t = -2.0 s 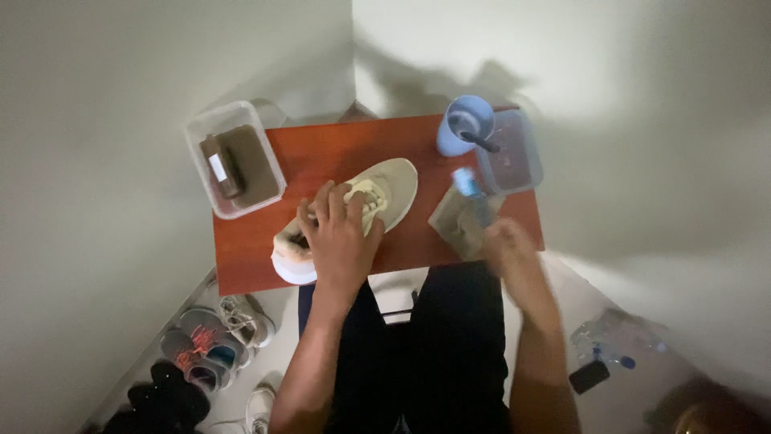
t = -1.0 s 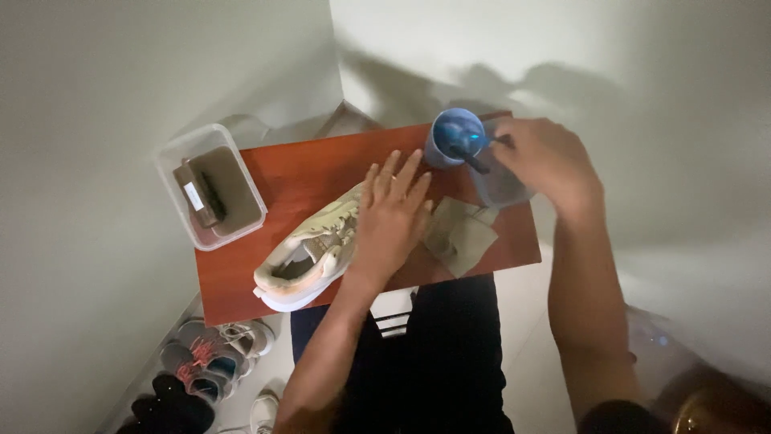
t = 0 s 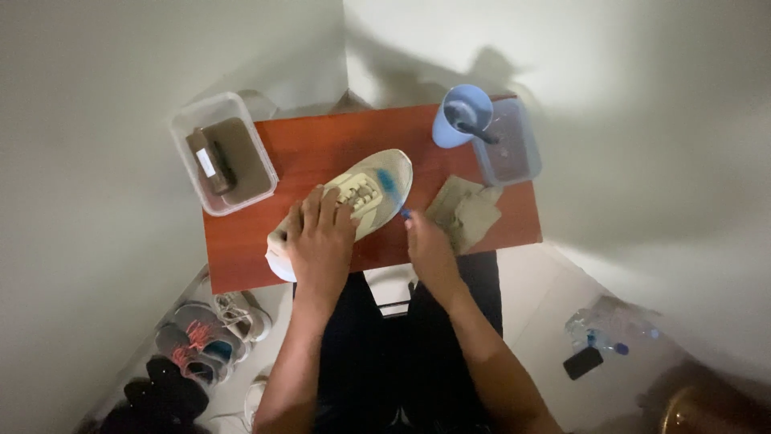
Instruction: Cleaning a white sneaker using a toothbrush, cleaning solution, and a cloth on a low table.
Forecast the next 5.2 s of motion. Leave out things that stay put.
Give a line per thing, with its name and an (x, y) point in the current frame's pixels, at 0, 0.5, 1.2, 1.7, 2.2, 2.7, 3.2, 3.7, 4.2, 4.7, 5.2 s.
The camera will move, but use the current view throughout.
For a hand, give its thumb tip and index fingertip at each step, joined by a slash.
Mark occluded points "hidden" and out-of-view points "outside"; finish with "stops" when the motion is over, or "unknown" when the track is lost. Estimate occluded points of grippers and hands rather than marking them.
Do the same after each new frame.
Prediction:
blue toothbrush: (400, 205) (405, 194) (409, 192) (407, 204) (388, 204) (392, 209) (401, 201) (405, 173) (400, 180) (392, 193) (399, 223)
right hand: (409, 219)/(407, 220) (413, 214)/(415, 214) (416, 208)/(414, 211) (414, 221)/(413, 218) (397, 219)/(397, 221) (406, 223)/(404, 229) (413, 215)/(410, 221) (417, 192)/(410, 193) (412, 197)/(410, 198) (406, 206)/(407, 210) (410, 237)/(408, 240)

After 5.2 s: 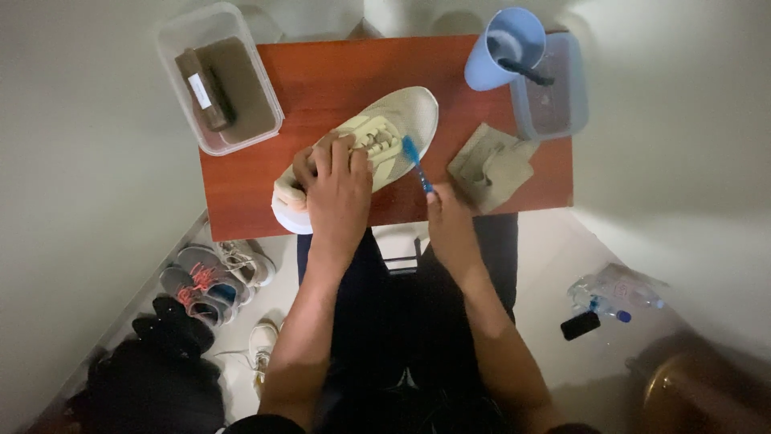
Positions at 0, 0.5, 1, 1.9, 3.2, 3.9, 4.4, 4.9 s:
white sneaker: (354, 158) (356, 154) (352, 134) (369, 117) (353, 166) (352, 165) (383, 165) (384, 167)
blue toothbrush: (420, 174) (419, 176) (456, 123) (465, 144) (433, 184) (425, 185) (448, 161) (459, 172)
left hand: (370, 157)/(360, 155) (369, 155)/(364, 153) (354, 156)/(342, 158) (345, 141)/(333, 145) (371, 175)/(366, 170) (324, 204)/(304, 199) (409, 257)/(387, 235) (357, 212)/(372, 193)
right hand: (433, 191)/(428, 193) (432, 192)/(424, 194) (458, 148)/(446, 144) (481, 176)/(475, 164) (440, 199)/(442, 191) (431, 210)/(436, 203) (440, 194)/(445, 180) (457, 203)/(458, 192)

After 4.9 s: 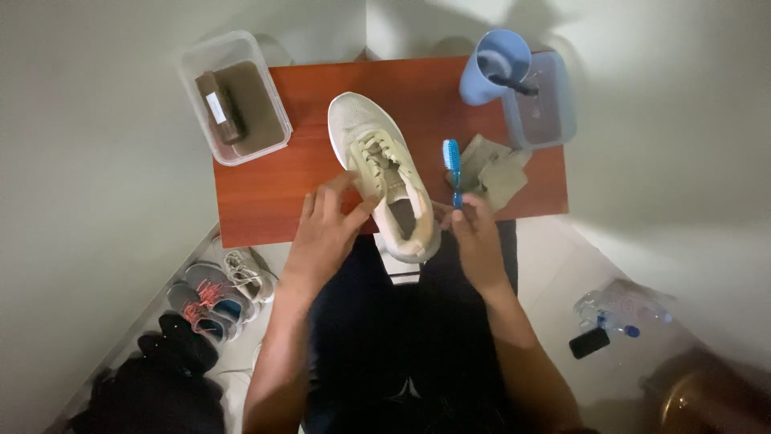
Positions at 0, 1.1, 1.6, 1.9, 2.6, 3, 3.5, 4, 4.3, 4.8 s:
white sneaker: (385, 176) (359, 174) (377, 150) (385, 154) stops
blue toothbrush: (455, 178) (488, 173) (529, 161) (591, 149) (584, 129) (572, 131) (571, 111) (561, 113) (560, 105) (549, 125)
left hand: (360, 217)/(374, 198) (383, 166)/(381, 169) (430, 151)/(426, 132) (504, 168)/(502, 155) (531, 179)/(546, 151) (524, 171)/(547, 148) (513, 177)/(541, 153) (517, 173)/(547, 147) (512, 175)/(542, 146) (516, 185)/(541, 148)
right hand: (454, 206)/(456, 198) (486, 200)/(484, 189) (527, 197)/(518, 193) (598, 182)/(593, 172) (605, 152)/(596, 159) (596, 149)/(587, 151) (582, 132)/(581, 138) (574, 131)/(575, 141) (577, 125)/(575, 134) (576, 136)/(573, 150)

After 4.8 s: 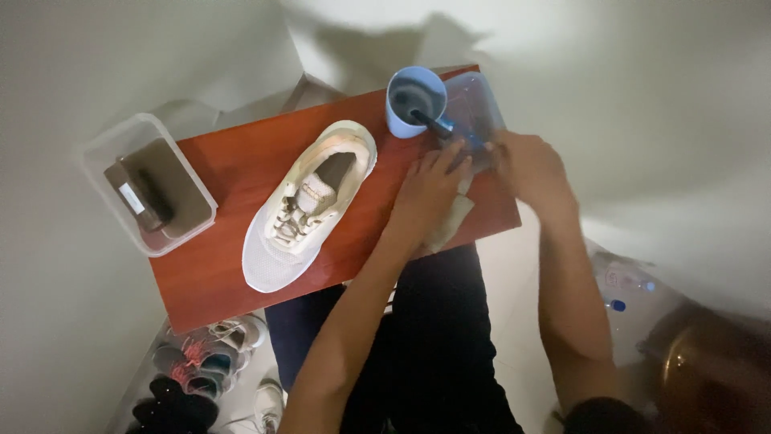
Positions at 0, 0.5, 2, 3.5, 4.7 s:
white sneaker: (308, 205) (308, 205) (313, 204) (305, 177) (298, 177)
blue toothbrush: (470, 139) (522, 144) (506, 102) (318, 261) (325, 260)
left hand: (457, 199)/(470, 161) (436, 207)/(444, 190) (283, 279)/(249, 246) (303, 265)/(257, 243) (307, 274)/(277, 245)
right hand: (497, 146)/(500, 158) (532, 156)/(514, 179) (532, 126)/(527, 124) (337, 270)/(353, 270) (341, 267)/(361, 268)

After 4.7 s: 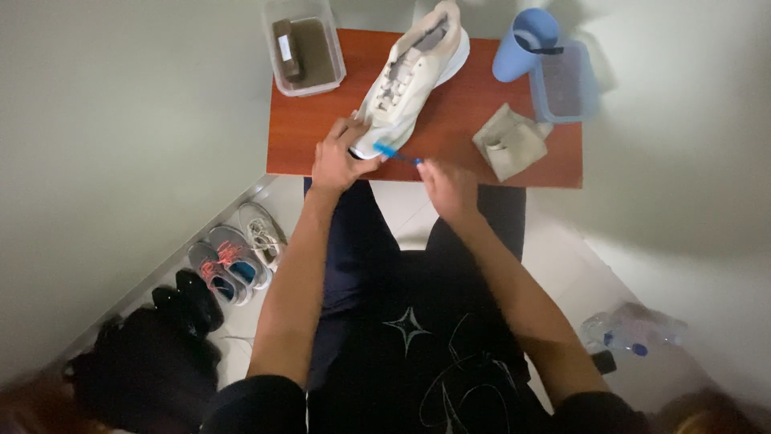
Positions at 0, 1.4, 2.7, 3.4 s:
white sneaker: (407, 84) (415, 99) (410, 97) (417, 104)
blue toothbrush: (404, 158) (412, 157) (430, 153) (434, 148)
left hand: (387, 160)/(372, 126) (405, 106)/(394, 91) (395, 105)/(389, 105) (406, 117)/(374, 84)
right hand: (416, 167)/(429, 179) (433, 164)/(448, 174) (447, 164)/(455, 177) (447, 164)/(453, 179)

